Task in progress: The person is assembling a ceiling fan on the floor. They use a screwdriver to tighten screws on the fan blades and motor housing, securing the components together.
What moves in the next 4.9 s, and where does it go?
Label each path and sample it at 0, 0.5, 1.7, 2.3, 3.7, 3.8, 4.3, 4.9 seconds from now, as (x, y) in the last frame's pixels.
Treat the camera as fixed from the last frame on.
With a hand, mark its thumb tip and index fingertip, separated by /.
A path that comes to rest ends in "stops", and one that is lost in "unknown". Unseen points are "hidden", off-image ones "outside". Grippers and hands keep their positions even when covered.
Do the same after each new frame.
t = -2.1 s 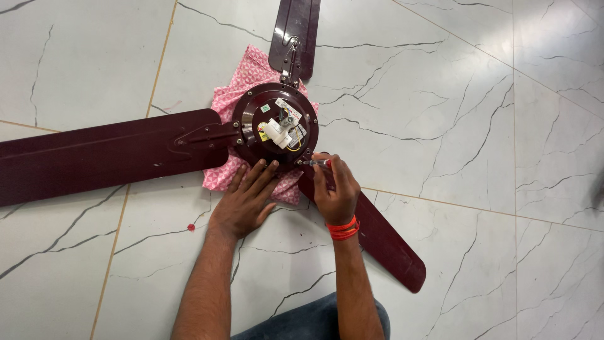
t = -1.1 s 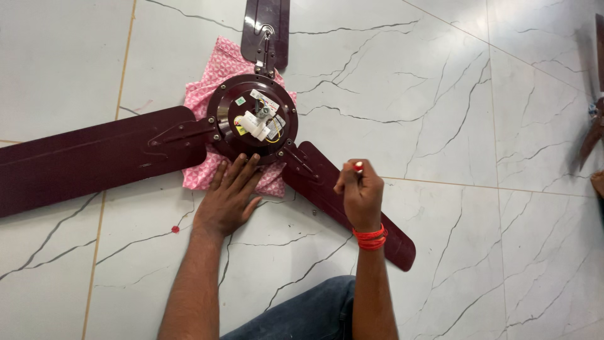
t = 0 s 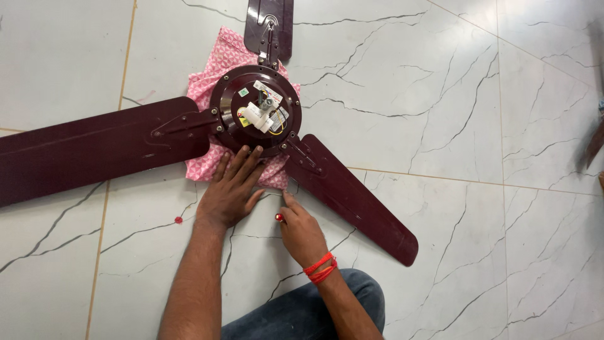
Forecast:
red-capped tester screwdriver: (280, 218) (296, 200) (327, 140) (331, 137) (332, 146) (340, 143) (319, 144) (307, 148)
small metal screw: (284, 191) hidden hidden hidden hidden hidden (299, 131) (292, 133)
right hand: (282, 219)/(281, 214) (291, 197)/(292, 189) (317, 135)/(313, 130) (322, 134)/(323, 129) (319, 139)/(325, 141) (328, 135)/(330, 136) (303, 132)/(303, 128) (294, 137)/(294, 135)

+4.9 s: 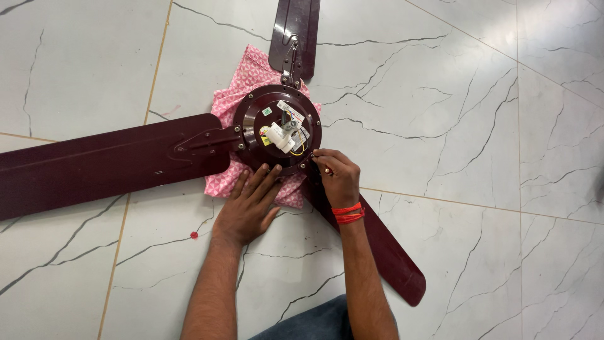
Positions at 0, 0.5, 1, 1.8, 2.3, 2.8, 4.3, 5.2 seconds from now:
red-capped tester screwdriver: (327, 171) (325, 167) (325, 164) (350, 173) (376, 157) (357, 168) (346, 154) (343, 152)
right hand: (315, 159)/(315, 157) (313, 156)/(313, 153) (310, 156)/(318, 153) (335, 174)/(339, 169) (363, 157)/(361, 143) (336, 163)/(345, 157) (346, 153)/(359, 140) (342, 154)/(354, 138)

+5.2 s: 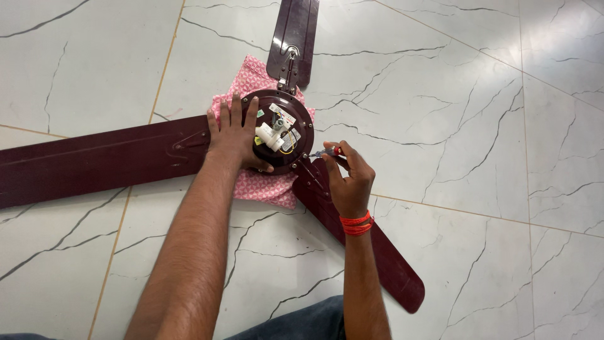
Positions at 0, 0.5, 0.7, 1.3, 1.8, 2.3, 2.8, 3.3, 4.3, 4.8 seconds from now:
right hand: (325, 155)/(336, 139) (324, 154)/(335, 139) (325, 153)/(335, 139) (320, 154)/(332, 141) (317, 152)/(330, 139) (323, 151)/(335, 134) (316, 151)/(332, 133) stops

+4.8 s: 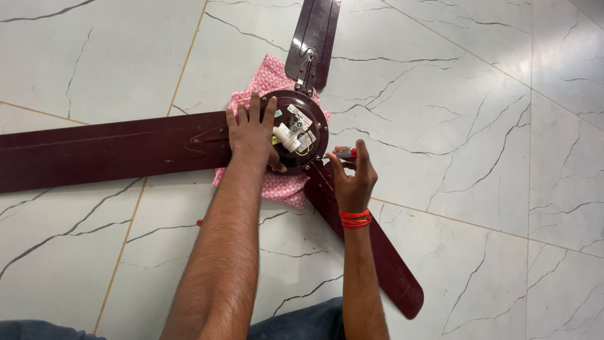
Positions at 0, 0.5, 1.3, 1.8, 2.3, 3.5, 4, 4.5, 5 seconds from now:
red-capped tester screwdriver: (341, 155) (341, 160) (325, 162) (329, 163) (328, 164) (339, 155) stops
right hand: (331, 153)/(355, 136) (338, 161)/(354, 142) (316, 163)/(332, 149) (324, 160)/(336, 145) (319, 161)/(335, 145) (337, 156)/(355, 133) (336, 153)/(349, 137) (335, 153)/(351, 139) (336, 153)/(352, 133)

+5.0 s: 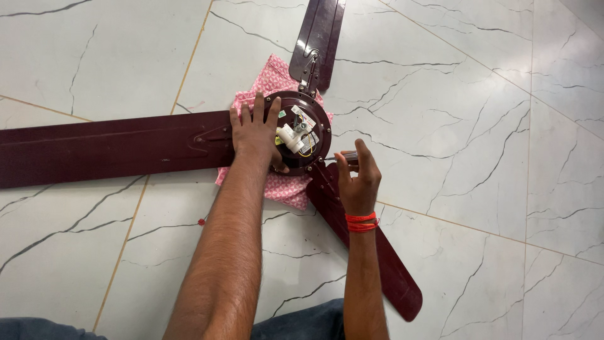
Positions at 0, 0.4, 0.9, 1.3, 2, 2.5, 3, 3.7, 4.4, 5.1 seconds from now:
red-capped tester screwdriver: (343, 158) (340, 157) (338, 164) (332, 165) (331, 164) (330, 170) (334, 169) (345, 162) (344, 165) (339, 159)
right hand: (339, 155)/(355, 135) (336, 155)/(350, 137) (333, 161)/(349, 141) (326, 166)/(337, 148) (319, 162)/(338, 158) (328, 170)/(331, 157) (327, 168)/(339, 158) (339, 158)/(352, 151) (334, 154)/(352, 150) (330, 155)/(342, 157)

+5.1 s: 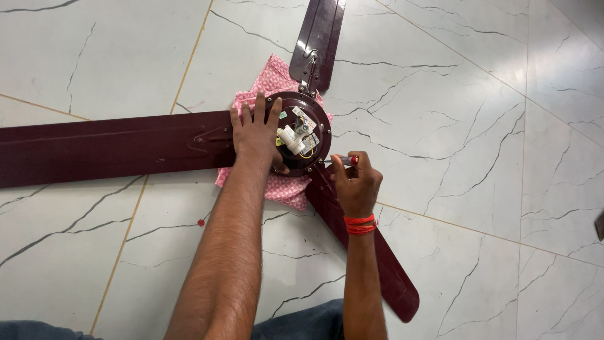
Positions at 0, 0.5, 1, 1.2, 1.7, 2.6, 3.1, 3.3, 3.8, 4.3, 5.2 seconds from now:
red-capped tester screwdriver: (342, 161) (346, 175) (323, 215) (317, 225) (299, 225) (295, 228) (295, 225) (295, 219) (348, 174) (359, 159) (358, 153)
left hand: (284, 175)/(278, 99) (282, 176)/(274, 101) (289, 186)/(266, 127) (286, 211)/(284, 164) (278, 224)/(276, 180) (272, 237)/(275, 180) (271, 226)/(274, 177) (276, 221)/(277, 177) (290, 197)/(289, 151) (283, 208)/(286, 156) (281, 199)/(288, 157)
right hand: (333, 157)/(345, 159) (340, 161)/(344, 184) (327, 218)/(316, 217) (310, 226)/(315, 207) (291, 239)/(296, 215) (285, 254)/(291, 221) (280, 245)/(291, 217) (279, 239)/(292, 211) (345, 172)/(341, 165) (364, 154)/(353, 151) (349, 153)/(371, 139)

